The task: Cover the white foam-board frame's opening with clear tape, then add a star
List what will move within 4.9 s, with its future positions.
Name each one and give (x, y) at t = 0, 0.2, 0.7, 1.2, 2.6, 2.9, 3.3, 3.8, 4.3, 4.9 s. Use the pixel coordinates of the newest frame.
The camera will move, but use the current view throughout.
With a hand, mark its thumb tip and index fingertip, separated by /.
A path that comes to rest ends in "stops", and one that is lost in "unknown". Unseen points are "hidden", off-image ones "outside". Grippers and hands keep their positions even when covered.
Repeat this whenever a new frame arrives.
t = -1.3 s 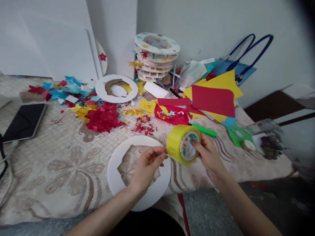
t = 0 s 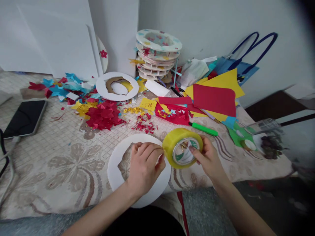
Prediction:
yellowish roll of clear tape: (183, 148) (185, 150) (186, 150) (184, 150) (180, 157) (179, 163) (176, 158) stops
left hand: (162, 153)/(167, 155) (153, 153)/(158, 151) (162, 153)/(166, 154) (164, 156)/(165, 154) (159, 159)/(163, 162) (158, 164)/(161, 165) (152, 159)/(156, 157) (157, 163)/(158, 161) (159, 164)/(160, 162) (158, 165)/(158, 165)
right hand: (189, 146)/(192, 139) (192, 147)/(195, 139) (192, 147)/(195, 139) (190, 147)/(191, 142) (187, 153)/(188, 148) (185, 155)/(183, 150) (183, 152)/(182, 150) stops

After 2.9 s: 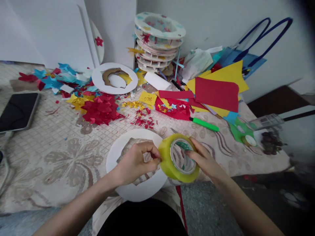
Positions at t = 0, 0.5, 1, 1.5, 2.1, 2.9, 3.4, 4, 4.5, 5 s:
yellowish roll of clear tape: (179, 158) (176, 154) (176, 153) (176, 152) (176, 152) (181, 153) (179, 155) (189, 166) (210, 171) (200, 157)
left hand: (158, 160)/(160, 161) (151, 155)/(156, 153) (157, 159)/(158, 157) (158, 160)/(159, 158) (157, 161)/(158, 161) (153, 158)/(152, 161) (159, 162)/(156, 166) (141, 171)/(135, 177) (103, 170)/(95, 179) (113, 150)/(106, 157)
right hand: (185, 150)/(183, 145) (183, 148)/(183, 145) (184, 148)/(185, 144) (183, 148)/(185, 145) (183, 147)/(185, 145) (188, 148)/(189, 142) (186, 150)/(188, 143) (200, 166)/(198, 149) (217, 173)/(211, 156) (203, 163)/(193, 155)

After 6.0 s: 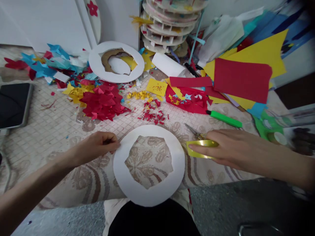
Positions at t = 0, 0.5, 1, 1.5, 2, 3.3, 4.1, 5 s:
yellowish roll of clear tape: (206, 149) (199, 147) (192, 149) (192, 149) (192, 149) (207, 143) (214, 146) (204, 145)
left hand: (122, 145)/(114, 151) (122, 146)/(115, 151) (121, 146)/(115, 152) (110, 145)/(110, 143) (129, 179)/(122, 149) (180, 177)/(178, 148) unknown
right hand: (214, 150)/(191, 148) (208, 147)/(186, 147) (200, 147)/(183, 149) (198, 147)/(182, 149) (196, 148)/(182, 148) (218, 147)/(211, 138) (226, 149)/(218, 143) (215, 144)/(196, 135)

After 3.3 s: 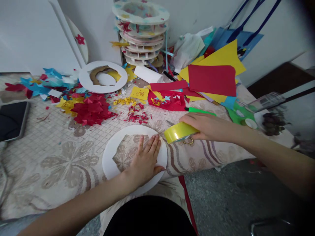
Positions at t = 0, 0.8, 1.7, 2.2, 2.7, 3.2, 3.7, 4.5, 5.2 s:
yellowish roll of clear tape: (181, 132) (186, 134) (177, 134) (182, 129) (181, 126) (179, 120) (178, 123) (177, 121) (188, 123)
gold-handled scissors: (179, 130) (179, 130) (179, 130) (188, 136) (191, 139) (202, 160) (186, 168) (179, 157) (177, 160)
right hand: (190, 135)/(183, 128) (196, 135)/(188, 130) (186, 132)/(169, 126) (189, 138)/(189, 133) (196, 144)/(192, 139) (204, 167)/(203, 163) (176, 166)/(186, 175) (171, 156)/(179, 165) (168, 157)/(178, 166)

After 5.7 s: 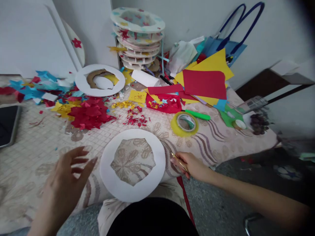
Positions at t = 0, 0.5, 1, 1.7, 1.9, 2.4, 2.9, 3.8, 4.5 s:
white foam-board ring frame: (133, 164) (134, 167) (119, 171) (115, 163) (115, 163) (116, 161) (116, 160) (120, 154) (128, 155)
gold-handled scissors: (177, 161) (177, 159) (174, 154) (172, 147) stops
left hand: (98, 158)/(88, 148) (106, 174)/(97, 163) (91, 175)/(88, 165) (84, 172)/(80, 163) (85, 171)/(79, 161) (88, 171)/(82, 161) (87, 170)/(80, 161) (93, 164)/(86, 156) (98, 166)/(74, 149)
right hand: (170, 159)/(178, 167) (171, 159)/(178, 166) (173, 157)/(178, 159) (159, 151)/(157, 132) (154, 145)/(150, 128) (154, 140)/(150, 127) (153, 140)/(151, 126) (155, 144)/(157, 131) (159, 140)/(160, 133)

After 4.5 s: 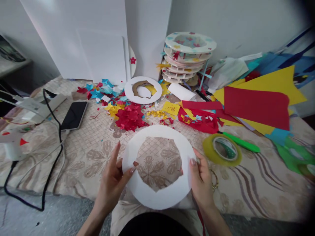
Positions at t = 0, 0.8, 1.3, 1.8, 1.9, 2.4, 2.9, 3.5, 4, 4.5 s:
yellowish roll of clear tape: (222, 150) (222, 150) (222, 150) (224, 149) (224, 149) (232, 160) (226, 165) (231, 178) (236, 192) (237, 211)
left hand: (132, 167)/(116, 145) (134, 170)/(126, 149) (136, 169)/(128, 151) unknown
right hand: (192, 160)/(192, 151) (190, 163)/(189, 159) (251, 154)/(247, 151) (231, 146)/(235, 147) (232, 146)/(237, 147) (237, 163)/(241, 159) (230, 171)/(237, 167) (233, 183)/(245, 165) (249, 194)/(244, 179) (257, 219)/(236, 194)

